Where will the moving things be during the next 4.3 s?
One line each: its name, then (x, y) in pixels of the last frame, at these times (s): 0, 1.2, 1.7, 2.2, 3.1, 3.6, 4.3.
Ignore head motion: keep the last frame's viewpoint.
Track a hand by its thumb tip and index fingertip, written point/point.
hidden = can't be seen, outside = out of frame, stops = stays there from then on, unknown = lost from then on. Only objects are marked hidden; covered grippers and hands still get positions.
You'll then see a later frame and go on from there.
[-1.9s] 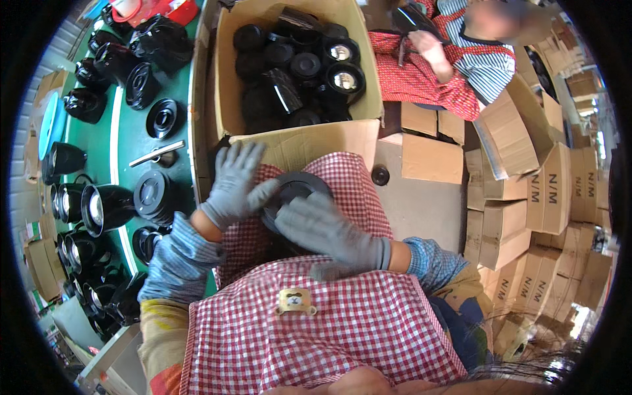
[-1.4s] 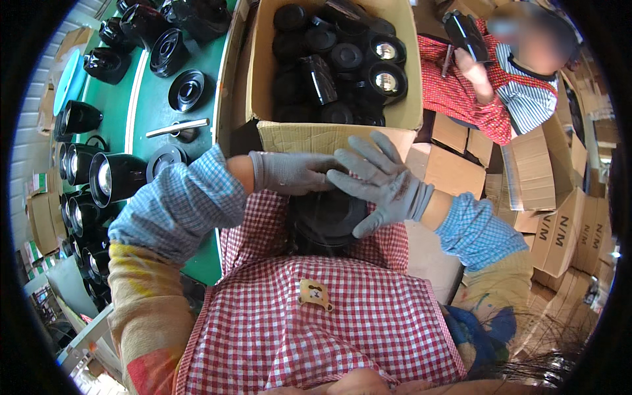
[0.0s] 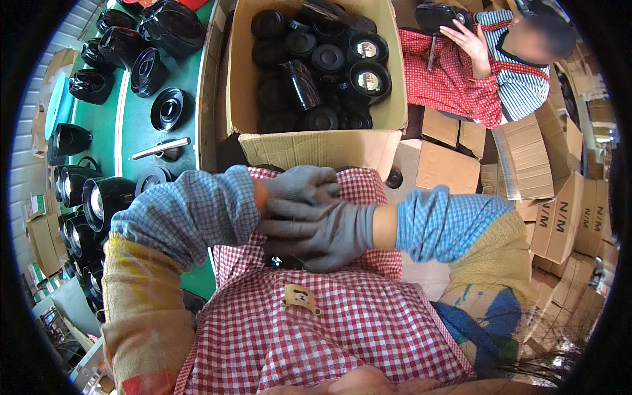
glossy black thermos jug: (296, 252) (294, 250) (304, 264) (312, 276) (50, 153) (83, 98) (86, 91)
round black jug base: (308, 225) (308, 227) (299, 232) (327, 230) (107, 87) hidden hidden
left hand: (340, 199)/(336, 198) (339, 200)/(337, 194) (285, 227)/(291, 187) (218, 228)/(228, 209) (79, 165)/(83, 145) (103, 90)/(97, 102) (71, 138)/(67, 136)
right hand: (306, 266)/(269, 249) (323, 269)/(279, 254) (364, 207)/(369, 157) (343, 237)/(336, 195) (320, 168)/(314, 137) (328, 164)/(328, 145) (324, 164)/(325, 145)

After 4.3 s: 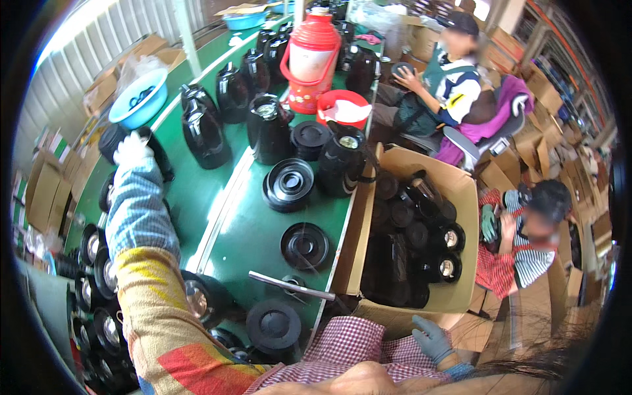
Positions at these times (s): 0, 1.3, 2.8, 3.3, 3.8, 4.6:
glossy black thermos jug: (153, 155) (427, 385) outside outside outside outside
round black jug base: (274, 324) (274, 324) (271, 318) (454, 363) (423, 385) (430, 385)
left hand: (149, 153)/(145, 144) outside/(410, 391) (269, 341)/(268, 319) (448, 373)/(453, 351) (426, 373)/(428, 370) outside/(447, 364)
right hand: (414, 333)/(416, 319) (446, 352)/(442, 334) (444, 339)/(433, 330) (472, 354)/(453, 349) (437, 384)/(433, 380) (442, 371)/(442, 348)

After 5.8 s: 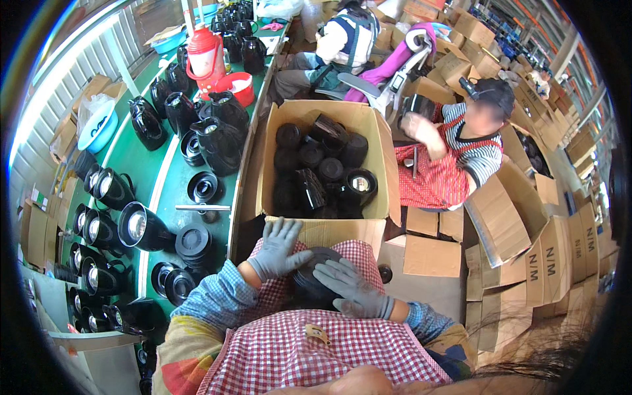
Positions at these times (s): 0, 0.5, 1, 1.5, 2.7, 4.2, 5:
left hand: (319, 269)/(316, 228) (334, 256)/(339, 252) (349, 262)/(350, 259) (348, 258)/(351, 260) (321, 251)/(330, 247) (339, 259)/(347, 258) (315, 304)/(319, 269)
right hand: (333, 295)/(325, 265) (320, 300)/(299, 264) (308, 305)/(286, 282) (311, 298)/(290, 276) (347, 297)/(332, 243) (333, 301)/(305, 285) (348, 313)/(350, 256)

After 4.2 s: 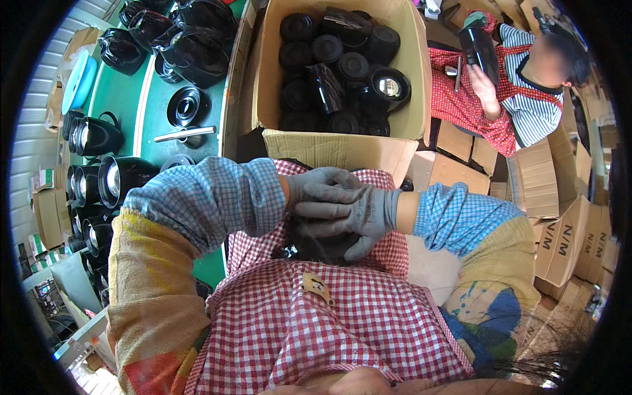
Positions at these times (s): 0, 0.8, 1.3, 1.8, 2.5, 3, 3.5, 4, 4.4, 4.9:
glossy black thermos jug: (321, 240) (325, 231) (323, 229) (325, 217) (339, 227) (326, 226) stops
round black jug base: (326, 222) (339, 227) (334, 220) (334, 222) (344, 236) (333, 224) (333, 224) (328, 228) (328, 223) (318, 215)
metal T-handle wrench: (187, 134) (187, 134) (187, 134) (187, 134) (187, 134) (196, 128) (320, 195) (336, 213) (336, 205) (324, 191)
left hand: (353, 198)/(364, 193) (315, 268)/(322, 223) (319, 249)/(329, 210) (304, 263)/(292, 245) (231, 182)/(229, 175) (175, 134)/(175, 129) (286, 205)/(282, 185) (312, 208)/(316, 192) (320, 198)/(327, 187) (348, 172)/(343, 168)
right hand: (341, 254)/(306, 235) (357, 272)/(369, 203) (336, 249)/(342, 202) (361, 224)/(359, 183) (362, 234)/(360, 190) (390, 178)/(389, 151) (355, 211)/(346, 169) (357, 240)/(363, 200) (351, 234)/(356, 204) (295, 257)/(274, 205)

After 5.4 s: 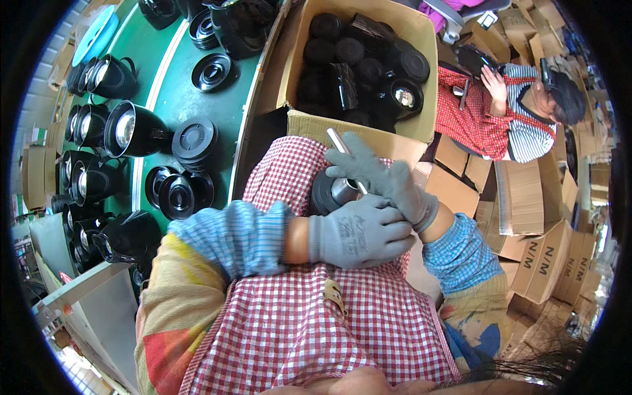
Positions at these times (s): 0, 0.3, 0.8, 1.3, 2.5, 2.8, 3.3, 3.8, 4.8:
glossy black thermos jug: (331, 202) (331, 202) (331, 202) (331, 202) (337, 203) (334, 198) (335, 199) (342, 210) (350, 221)
round black jug base: (338, 193) (340, 190) (344, 184) (345, 181) (344, 182) (343, 179) (342, 178) (352, 172) (357, 191)
metal T-handle wrench: (350, 170) (356, 169) (361, 173) (362, 170) (202, 104) (194, 89) (194, 105) stops
left hand: (388, 261)/(410, 249) (396, 239)/(410, 228) (386, 244)/(402, 237) (374, 243)/(391, 236) (211, 98)/(211, 90) (208, 95)/(209, 92) (211, 104)/(219, 84) (333, 226)/(346, 173) (362, 198)/(365, 188)
right hand: (401, 158)/(341, 134) (380, 152)/(337, 141) (341, 147)/(353, 154) (352, 149)/(357, 148) (355, 228)/(359, 177) (355, 224)/(357, 177) (357, 221)/(359, 164) (368, 223)/(395, 161) (373, 235)/(375, 174)

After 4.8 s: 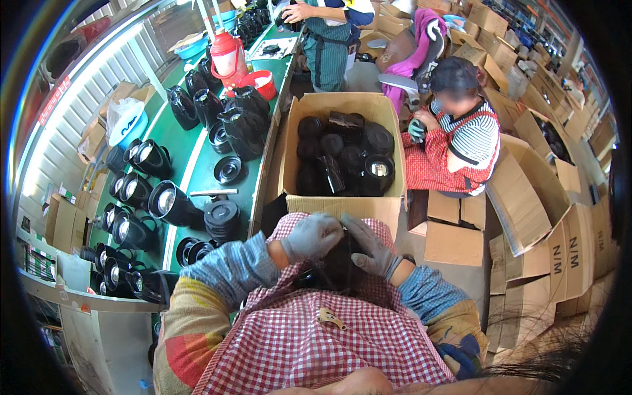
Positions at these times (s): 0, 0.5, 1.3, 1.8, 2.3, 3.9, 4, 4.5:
glossy black thermos jug: (334, 262) (333, 251) (336, 257) (321, 275) (329, 253) (344, 226) (343, 226) (319, 241)
round black jug base: (334, 237) (337, 237) (341, 241) (325, 266) (327, 278) (365, 249) (365, 252) (346, 269)
left hand: (339, 242)/(343, 236) (347, 239)/(358, 237) (301, 242)/(296, 238) (299, 290)/(299, 274) (284, 264)/(286, 234) (285, 237)/(303, 240) (289, 238)/(311, 244) (290, 240)/(310, 238)
right hand: (349, 264)/(343, 220) (348, 273)/(317, 248) (370, 215)/(363, 205) (333, 268)/(337, 239) (330, 277)/(342, 225) (376, 250)/(379, 209) (377, 254)/(379, 209) (366, 265)/(354, 222)

